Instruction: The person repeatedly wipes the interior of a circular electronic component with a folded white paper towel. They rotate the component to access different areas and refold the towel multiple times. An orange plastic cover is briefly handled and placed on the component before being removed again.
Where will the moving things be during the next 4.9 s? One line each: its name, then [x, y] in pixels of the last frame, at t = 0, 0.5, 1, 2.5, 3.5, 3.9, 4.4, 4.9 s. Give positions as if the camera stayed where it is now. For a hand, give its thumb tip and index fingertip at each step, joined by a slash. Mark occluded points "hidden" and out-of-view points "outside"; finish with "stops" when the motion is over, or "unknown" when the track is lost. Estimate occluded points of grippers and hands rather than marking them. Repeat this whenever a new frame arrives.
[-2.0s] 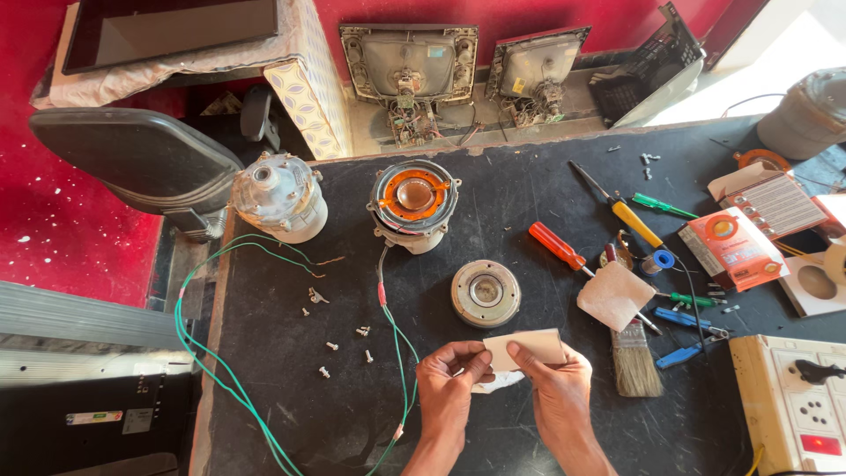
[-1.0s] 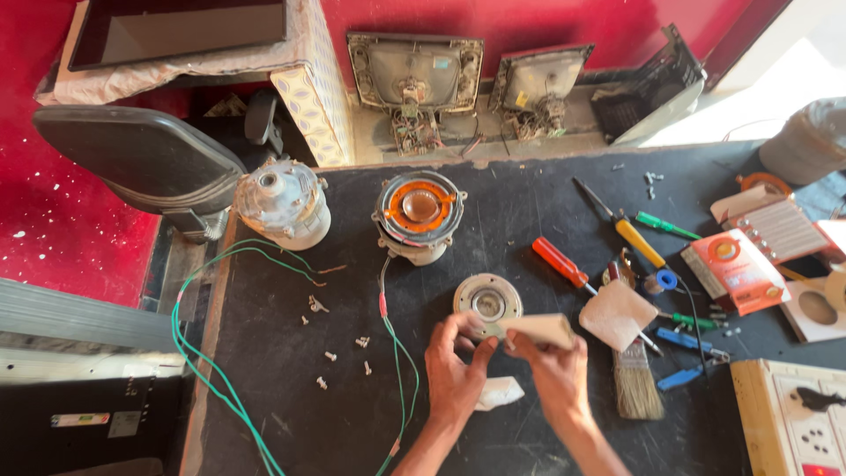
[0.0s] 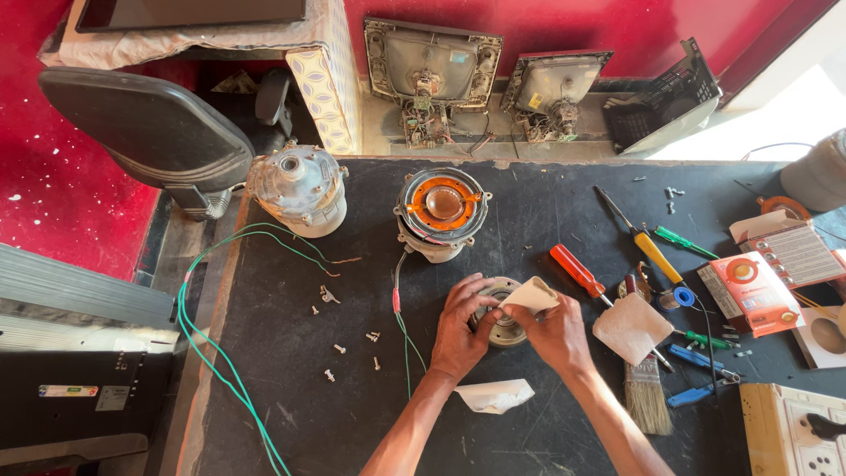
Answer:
folded paper towel: [529, 297] [529, 308] [533, 304] [508, 290] [525, 297] [523, 306] [506, 294] [499, 299]
left hand: [503, 312]/[498, 303] [500, 315]/[494, 310] [507, 316]/[493, 296] [517, 352]/[481, 271] stops
right hand: [507, 307]/[512, 299] [506, 316]/[507, 309] [515, 307]/[517, 301] [511, 301]/[505, 286] [527, 308]/[526, 306] [535, 328]/[505, 296] [520, 333]/[515, 328] [492, 302]/[492, 293]

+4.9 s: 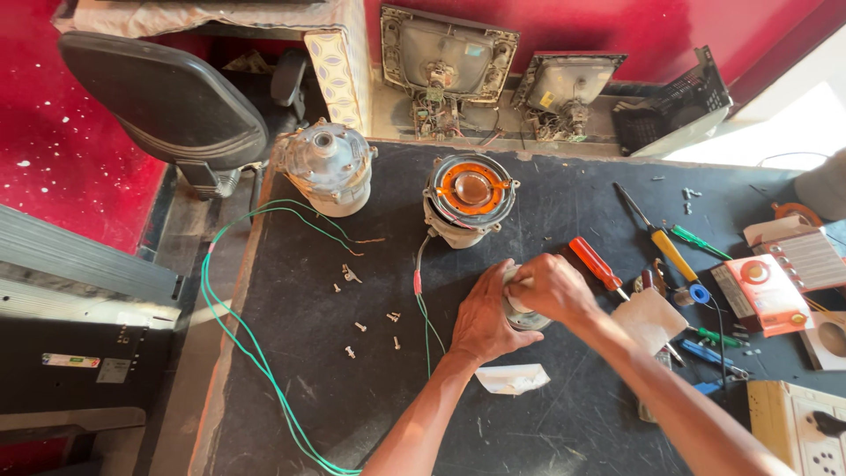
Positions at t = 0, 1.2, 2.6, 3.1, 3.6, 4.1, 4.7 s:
folded paper towel: [520, 287] hidden [512, 281] [513, 282] [522, 285] [525, 281] [540, 285]
right hand: [513, 289]/[512, 281] [535, 299]/[528, 290] [530, 292]/[525, 287] [534, 292]/[528, 288] [540, 288]/[532, 281] [538, 284]/[535, 280] [545, 290]/[547, 294]

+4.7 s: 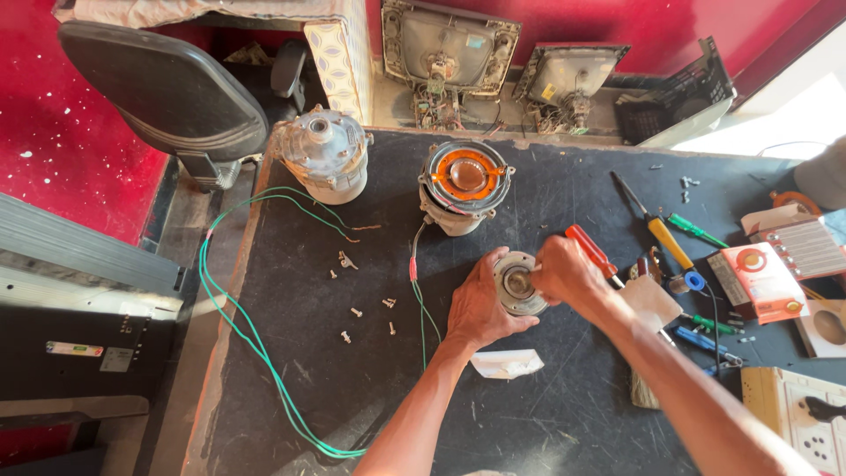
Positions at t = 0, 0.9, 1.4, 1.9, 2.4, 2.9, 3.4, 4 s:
folded paper towel: [533, 271] [522, 273] [515, 275] [507, 261] [507, 266] [508, 270] [508, 275] [522, 265]
right hand: [538, 276]/[540, 280] [519, 299]/[520, 292] [508, 260]/[510, 256] [524, 298]/[521, 291] [524, 288]/[522, 281] [523, 283]/[520, 275] [525, 275]/[518, 270] [533, 267]/[532, 265]

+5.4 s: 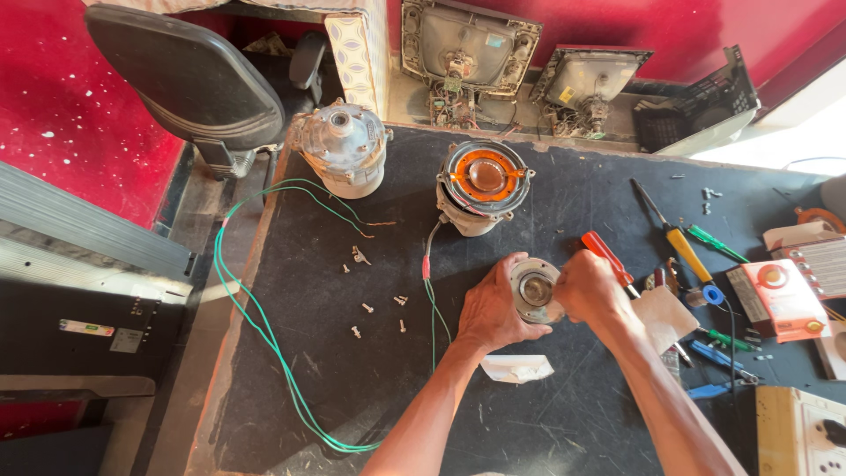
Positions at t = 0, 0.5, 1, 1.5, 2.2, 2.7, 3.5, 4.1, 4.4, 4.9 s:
folded paper towel: [554, 307] [586, 313] [572, 330] [564, 334] [539, 362] [564, 343] [578, 341] [576, 271] [566, 271] [557, 273]
left hand: [547, 333]/[520, 253] [542, 332]/[517, 251] [543, 312]/[562, 302] [563, 340]/[557, 300] [539, 335]/[541, 337] [537, 334]/[537, 331] [544, 331]/[542, 332] [550, 320]/[513, 255] stops
right hand: [559, 287]/[561, 292] [595, 302]/[586, 291] [570, 351]/[576, 345] [580, 336]/[586, 313] [549, 347]/[550, 342] [574, 343]/[590, 324] [552, 340]/[551, 332] [563, 276]/[567, 273] [558, 278]/[561, 271] [547, 274]/[552, 268]

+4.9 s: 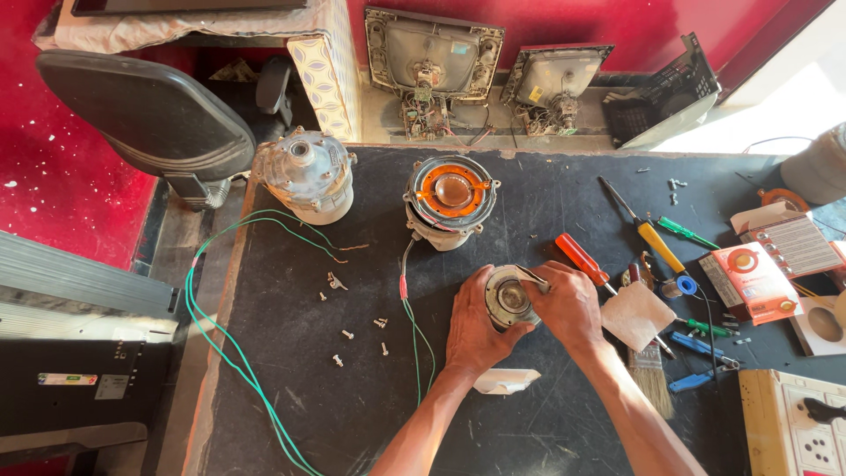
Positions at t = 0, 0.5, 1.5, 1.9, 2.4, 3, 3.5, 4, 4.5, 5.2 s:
folded paper towel: [534, 279] [529, 280] [512, 284] [517, 274] [522, 273] [510, 279] [511, 281] [509, 280] [508, 296] [510, 283]
right hand: [524, 281]/[528, 274] [522, 286]/[524, 274] [528, 279]/[519, 272] [524, 282]/[522, 270] [527, 283]/[528, 272] [526, 286]/[513, 273] [527, 281]/[519, 273] [527, 282]/[518, 273] [514, 290]/[508, 283] [515, 289]/[514, 278]

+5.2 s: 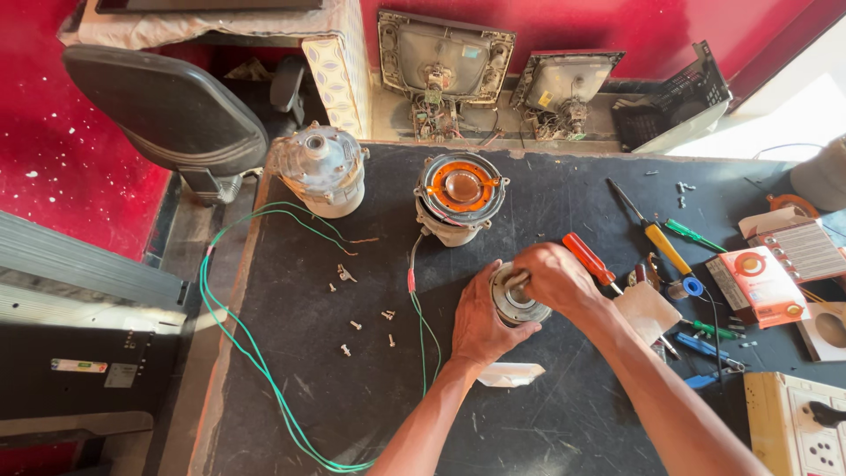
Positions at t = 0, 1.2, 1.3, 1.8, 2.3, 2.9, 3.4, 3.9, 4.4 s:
folded paper towel: [517, 280] [541, 284] [537, 280] [528, 285] [520, 289] [524, 288] [518, 295] [528, 273] [542, 278]
right hand: [521, 286]/[520, 276] [560, 309]/[536, 293] [553, 313]/[537, 297] [512, 302]/[509, 297] [517, 303]/[521, 282] [544, 266]/[520, 245] [522, 298]/[523, 289] [535, 277]/[530, 268] [545, 290]/[543, 289]

